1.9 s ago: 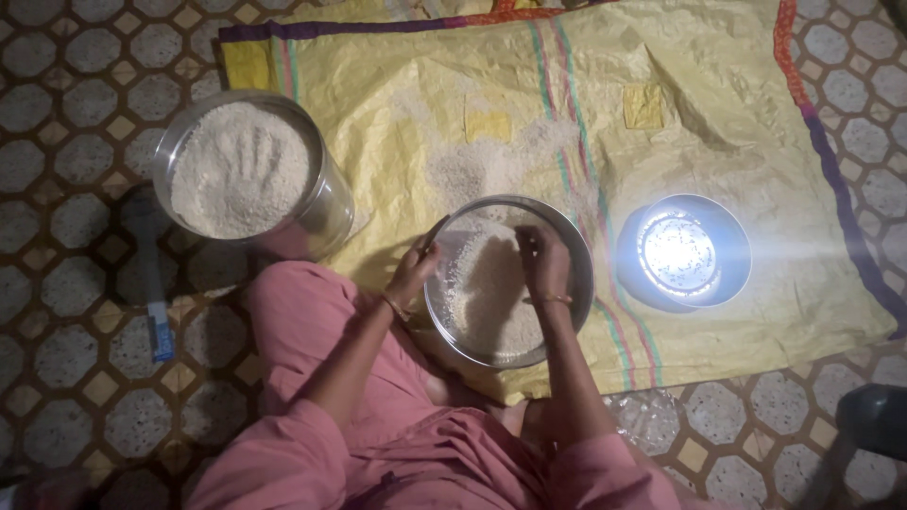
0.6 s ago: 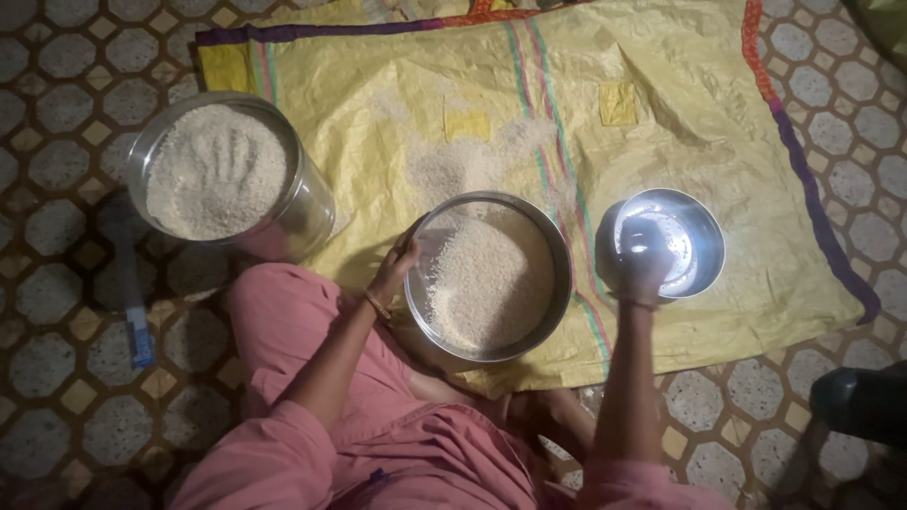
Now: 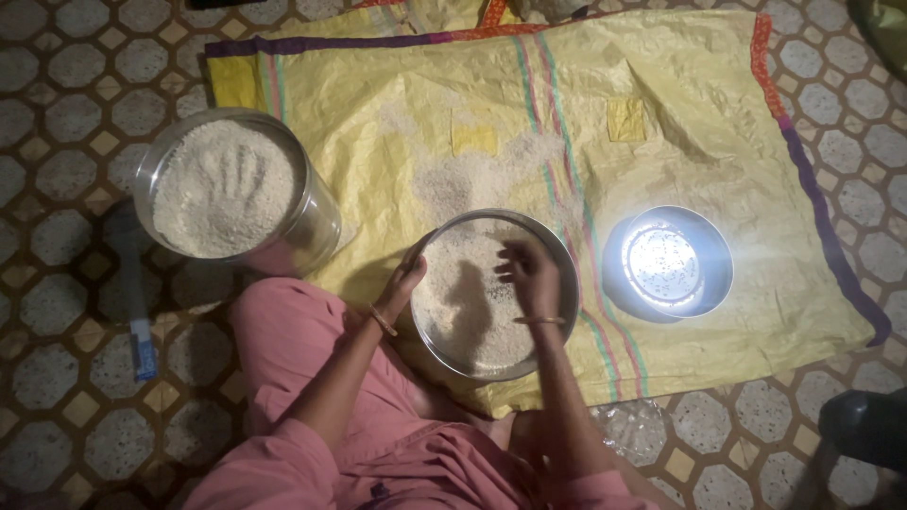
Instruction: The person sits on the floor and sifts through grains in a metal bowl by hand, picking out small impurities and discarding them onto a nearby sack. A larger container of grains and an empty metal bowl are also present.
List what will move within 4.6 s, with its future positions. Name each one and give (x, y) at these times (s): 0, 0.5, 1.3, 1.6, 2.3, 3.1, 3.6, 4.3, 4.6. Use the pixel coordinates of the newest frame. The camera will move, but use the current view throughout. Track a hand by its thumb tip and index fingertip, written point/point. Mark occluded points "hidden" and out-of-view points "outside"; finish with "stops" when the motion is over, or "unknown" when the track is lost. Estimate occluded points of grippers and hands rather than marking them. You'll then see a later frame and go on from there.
right hand: (509, 257)/(503, 243) (514, 299)/(515, 296) (501, 255)/(494, 238) (512, 333)/(504, 328) (479, 264)/(481, 265) (515, 279)/(512, 271) (513, 250)/(512, 246) (459, 298)/(446, 289) (506, 262)/(534, 240)

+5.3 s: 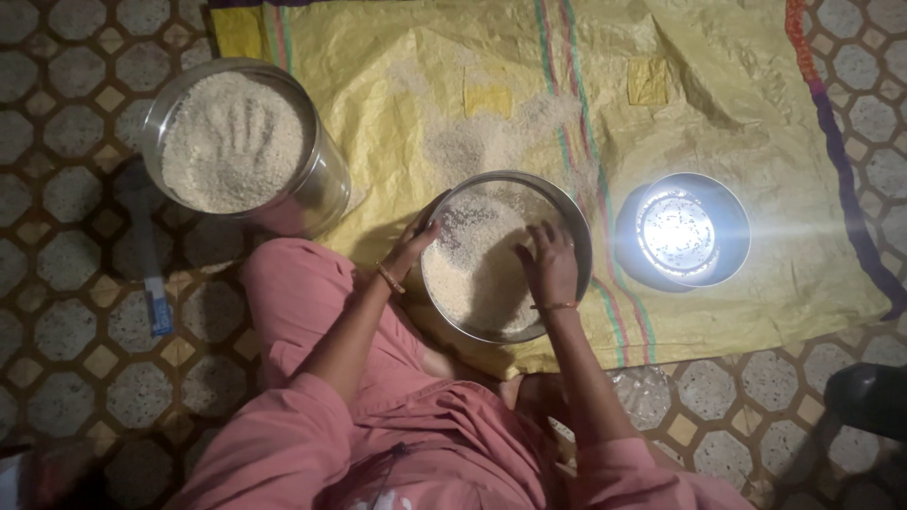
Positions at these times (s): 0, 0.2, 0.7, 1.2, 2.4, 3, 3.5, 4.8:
right hand: (517, 246)/(526, 229) (472, 281)/(472, 265) (502, 212)/(504, 214) (516, 222)/(517, 222) (532, 267)/(528, 261) (450, 236)/(454, 235) (456, 237)/(457, 234) (655, 219)/(663, 213)

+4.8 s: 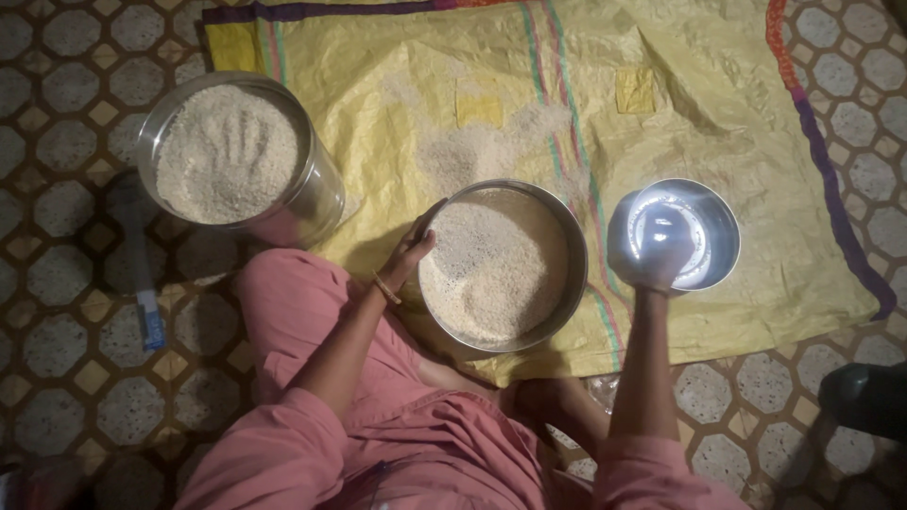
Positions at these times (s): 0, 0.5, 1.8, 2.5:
right hand: (642, 223)/(649, 217) (484, 218)/(488, 218) (655, 220)/(662, 214) (479, 324)/(470, 319)

